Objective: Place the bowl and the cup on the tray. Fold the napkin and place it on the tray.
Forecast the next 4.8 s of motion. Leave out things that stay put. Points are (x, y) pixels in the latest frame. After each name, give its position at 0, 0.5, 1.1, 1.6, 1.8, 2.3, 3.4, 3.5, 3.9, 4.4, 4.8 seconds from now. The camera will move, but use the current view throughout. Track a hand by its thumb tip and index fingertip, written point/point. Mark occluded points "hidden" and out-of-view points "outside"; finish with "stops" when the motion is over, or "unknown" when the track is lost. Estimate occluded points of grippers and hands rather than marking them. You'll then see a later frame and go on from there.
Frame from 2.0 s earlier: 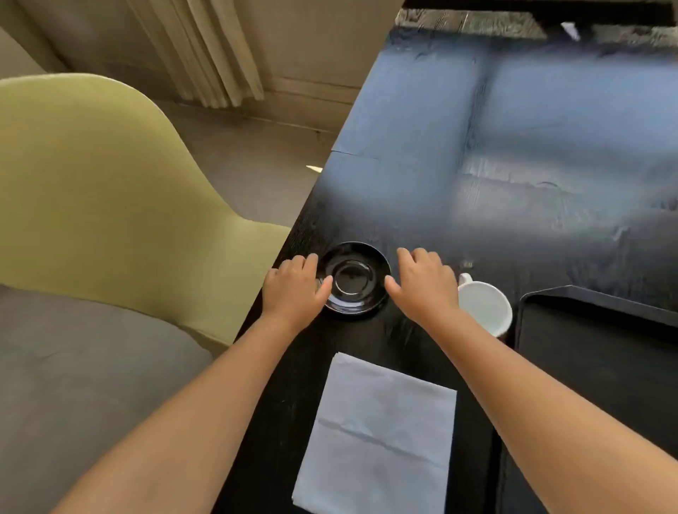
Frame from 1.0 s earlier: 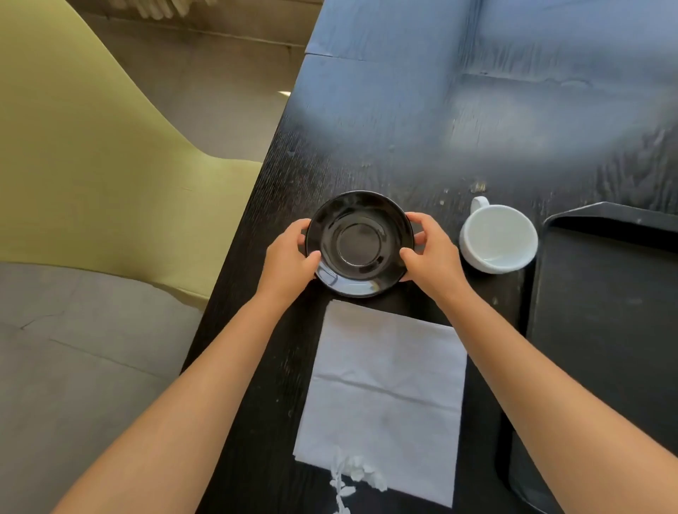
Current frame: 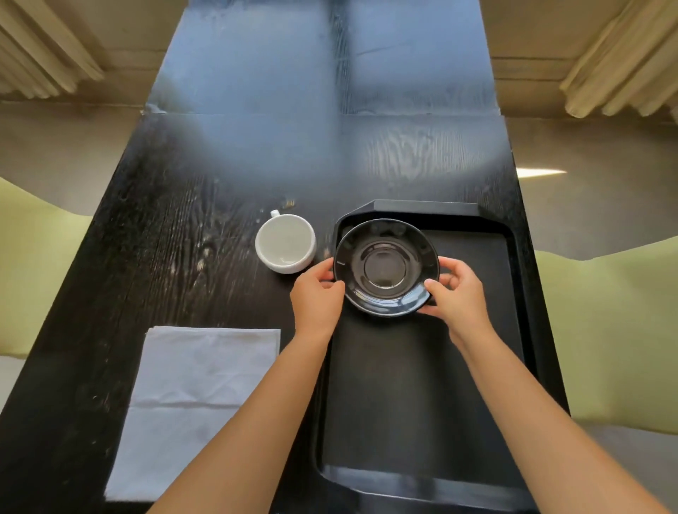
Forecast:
white cup: (286, 243) (286, 243) (286, 243) (286, 243) (284, 247) (309, 320) (353, 430) stops
left hand: (339, 283)/(337, 256) (341, 281)/(344, 265) (328, 285)/(323, 265) (264, 292)/(271, 271) (264, 281)/(266, 280) (291, 355)/(289, 352) (330, 484)/(334, 457) (326, 487)/(330, 456) (188, 468)/(187, 427) (156, 496)/(162, 433) (113, 506)/(145, 470)
right hand: (428, 282)/(433, 260) (426, 283)/(430, 263) (427, 266)/(433, 250) (322, 273)/(313, 270) (321, 275)/(315, 274) (341, 348)/(341, 353) (376, 485)/(374, 473) (372, 487)/(371, 468) (251, 487)/(256, 441) (237, 493)/(251, 432) (276, 493)/(249, 450)

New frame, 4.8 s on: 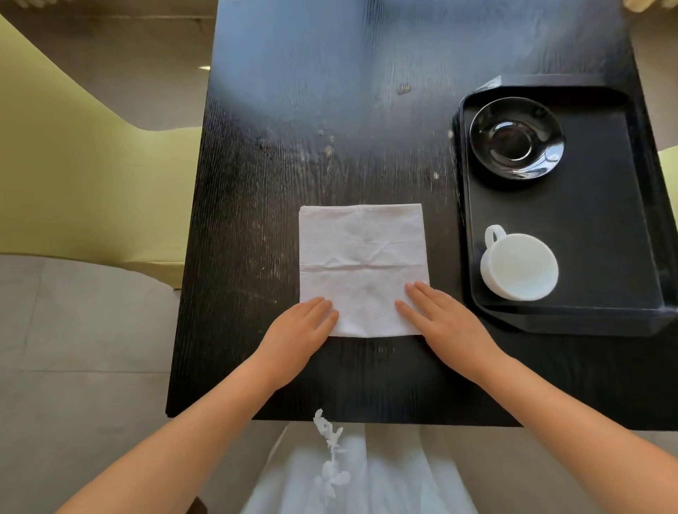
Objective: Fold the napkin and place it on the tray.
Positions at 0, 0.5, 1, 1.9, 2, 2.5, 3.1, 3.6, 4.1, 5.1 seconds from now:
white cloth napkin: (363, 268) (364, 268) (363, 257) (362, 253) (360, 252) (362, 253) (359, 251) (359, 257) (360, 234) (637, 188)
left hand: (302, 348)/(324, 320) (307, 316)/(320, 305) (304, 236)/(310, 231) (328, 234)/(324, 202) (352, 253)/(352, 222) (328, 257)/(319, 224) (306, 249)/(284, 225) (303, 255)/(302, 264) (294, 226)/(290, 207) (622, 132)/(614, 134)
right hand: (433, 332)/(410, 300) (425, 334)/(413, 316) (425, 247)/(425, 247) (398, 236)/(401, 204) (374, 253)/(375, 219) (396, 253)/(403, 218) (407, 247)/(423, 220) (421, 252)/(421, 251) (435, 225)/(436, 209) outside/(677, 229)

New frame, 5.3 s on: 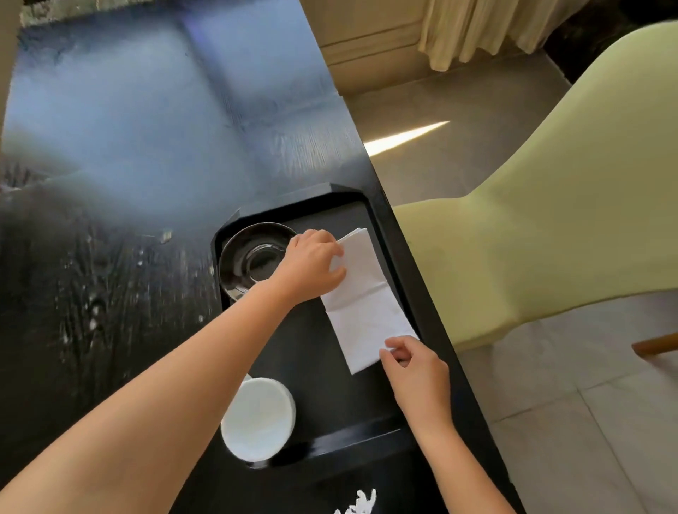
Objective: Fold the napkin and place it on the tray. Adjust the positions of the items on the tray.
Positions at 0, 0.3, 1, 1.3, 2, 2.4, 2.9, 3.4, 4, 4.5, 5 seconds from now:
white cup: (257, 419) (257, 419) (257, 419) (257, 419) (257, 419) (257, 419) (258, 417) (272, 395) (284, 357) stops
left hand: (343, 265)/(343, 251) (363, 288)/(353, 247) (365, 300)/(375, 255) (280, 304)/(276, 261) (267, 329)/(264, 292) (267, 334)/(261, 296) (265, 470)/(263, 443) (266, 442)/(264, 437) (274, 406)/(273, 396) (309, 331)/(312, 310) (359, 307)/(381, 272)
right hand: (383, 347)/(385, 337) (383, 343)/(388, 337) (379, 357)/(379, 321) (320, 315)/(315, 278) (300, 313)/(290, 285) (297, 313)/(288, 284) (293, 417)/(288, 416) (296, 409)/(309, 406) (308, 374)/(316, 371) (366, 349)/(362, 314) (372, 364)/(375, 320)

